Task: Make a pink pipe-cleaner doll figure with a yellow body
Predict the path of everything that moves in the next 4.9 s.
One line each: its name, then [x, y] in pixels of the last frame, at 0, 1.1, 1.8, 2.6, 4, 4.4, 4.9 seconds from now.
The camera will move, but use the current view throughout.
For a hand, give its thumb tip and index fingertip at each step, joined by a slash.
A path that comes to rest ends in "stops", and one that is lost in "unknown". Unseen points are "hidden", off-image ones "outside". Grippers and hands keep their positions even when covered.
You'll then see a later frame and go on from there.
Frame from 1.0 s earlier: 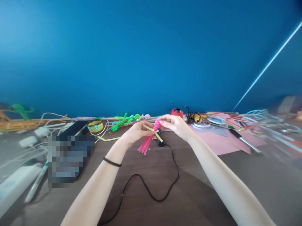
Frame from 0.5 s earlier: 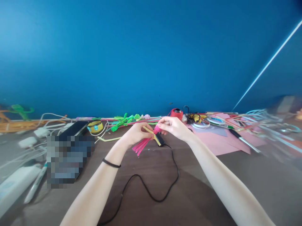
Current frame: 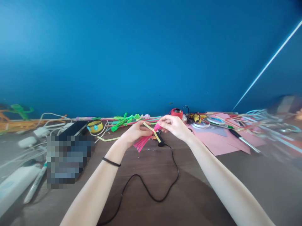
pink pipe-cleaner doll with yellow arms: [152, 133] [142, 130] [144, 134] [127, 134] hidden [148, 132] [152, 134]
long yellow pipe cleaner: [108, 140] [108, 140] [108, 140] [108, 140] [173, 146] [171, 153] [174, 158]
black hot glue gun: [160, 139] [157, 131] [159, 131] [161, 131] hidden [165, 128] [165, 128]
left hand: [155, 134]/[154, 127] [144, 131]/[143, 129] [145, 136]/[144, 132] [127, 139]/[128, 137] unknown
right hand: [158, 123]/[159, 125] [160, 134]/[162, 131] [161, 133]/[163, 130] [162, 134]/[163, 131] [162, 127]/[159, 134] [154, 138]/[155, 146] [155, 137]/[156, 144]

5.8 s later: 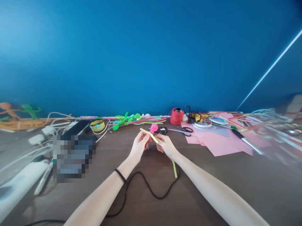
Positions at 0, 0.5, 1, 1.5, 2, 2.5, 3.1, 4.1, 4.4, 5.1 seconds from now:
pink pipe-cleaner doll with yellow arms: [151, 134] [151, 137] [159, 150] [160, 152] [154, 147] [153, 134] [148, 133] [146, 129] [155, 147] [155, 146]
long yellow pipe cleaner: [171, 159] [171, 154] [180, 152] [160, 146] [155, 142] [188, 148] [151, 143] [166, 143] [164, 138] [153, 144]
left hand: [152, 134]/[150, 137] [152, 137]/[150, 138] [159, 151]/[158, 151] [156, 153]/[157, 155] [152, 145]/[152, 148] [149, 140]/[148, 143] [146, 139]/[145, 140] [147, 131]/[146, 132] [153, 147]/[152, 149] [149, 146]/[149, 148]
right hand: [153, 137]/[153, 142] [154, 140]/[156, 141] [159, 145]/[157, 146] [161, 143]/[163, 145] [155, 142]/[157, 146] [152, 140]/[152, 146] [149, 146]/[148, 151] [155, 139]/[153, 142] [158, 140]/[158, 141] [153, 140]/[154, 143]

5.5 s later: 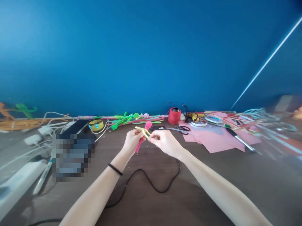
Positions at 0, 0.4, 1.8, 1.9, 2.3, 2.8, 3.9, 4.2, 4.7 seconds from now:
pink pipe-cleaner doll with yellow arms: [144, 132] [141, 127] [154, 132] [155, 132] [143, 128] [145, 128] [154, 137] stops
long yellow pipe cleaner: [148, 137] [150, 134] [148, 135] [148, 135] [151, 132] [153, 131] [155, 127] [156, 126] [150, 125]
left hand: [145, 133]/[145, 134] [144, 129]/[142, 129] unknown
right hand: [150, 139]/[150, 143] [152, 137]/[151, 140] [149, 142]/[150, 144] [149, 142]/[149, 143] [153, 133]/[152, 136] [156, 133]/[155, 135] [156, 136]/[159, 138] [161, 127]/[158, 128] [154, 138]/[154, 137]

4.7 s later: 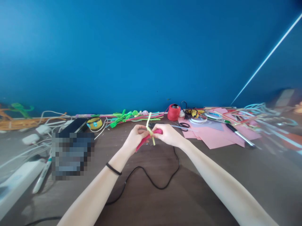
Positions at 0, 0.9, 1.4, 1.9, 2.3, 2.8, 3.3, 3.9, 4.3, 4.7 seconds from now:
pink pipe-cleaner doll with yellow arms: [151, 134] [153, 132] [154, 124] [149, 138] [148, 139] [153, 128] [149, 136] [151, 136] [154, 131] [153, 128]
long yellow pipe cleaner: [148, 122] [154, 123] [140, 125] [140, 126] [138, 124] [144, 130] [138, 132] [138, 127] [148, 135] [145, 133]
left hand: [151, 132]/[146, 129] [155, 133]/[154, 132] [149, 129]/[148, 129] [150, 131]/[148, 131] [146, 129]/[144, 128] [152, 133]/[151, 135] [148, 133]/[147, 134] [146, 129]/[146, 130] [152, 137]/[156, 137] [153, 138]/[154, 136]
right hand: [152, 135]/[152, 135] [154, 133]/[156, 136] [157, 125]/[155, 127] [152, 138]/[149, 139] [151, 140]/[152, 142] [155, 127]/[156, 131] [153, 137]/[151, 138] [152, 138]/[153, 139] [155, 131]/[156, 134] [155, 128]/[154, 130]

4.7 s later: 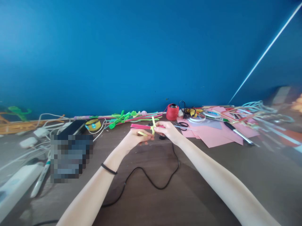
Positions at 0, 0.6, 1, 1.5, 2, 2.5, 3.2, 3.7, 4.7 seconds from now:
pink pipe-cleaner doll with yellow arms: [151, 128] [150, 138] [152, 131] [149, 131] [148, 139] [149, 140] [151, 128] [149, 140] [151, 129]
long yellow pipe cleaner: [143, 134] [140, 132] [149, 132] [148, 134] [147, 138] [142, 135] [149, 131] [149, 139] [149, 130]
left hand: [151, 138]/[153, 136] [145, 134]/[146, 134] [150, 135]/[146, 133] [150, 139]/[147, 142] [149, 142]/[146, 140] [146, 137]/[143, 138] [150, 135]/[149, 137] [147, 138]/[145, 137] [150, 134]/[147, 135]
right hand: [153, 128]/[153, 130] [152, 139]/[151, 140] [153, 132]/[154, 134] [152, 132]/[152, 132] [152, 140]/[150, 141] [152, 140]/[151, 141] [154, 128]/[154, 130] [153, 141]/[152, 141] [152, 129]/[153, 131]

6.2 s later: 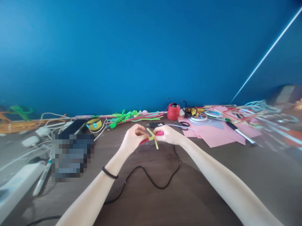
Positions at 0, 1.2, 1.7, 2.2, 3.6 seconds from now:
pink pipe-cleaner doll with yellow arms: [151, 137] [151, 136] [152, 136] [154, 136] [145, 135]
left hand: [149, 136]/[145, 132] [152, 138]/[146, 133] [150, 140]/[151, 141] [150, 140]/[148, 141] [146, 137]/[148, 138]
right hand: [155, 139]/[153, 139] [153, 137]/[152, 137] [154, 137]/[153, 138] [155, 137]/[155, 138] [149, 134]/[149, 135]

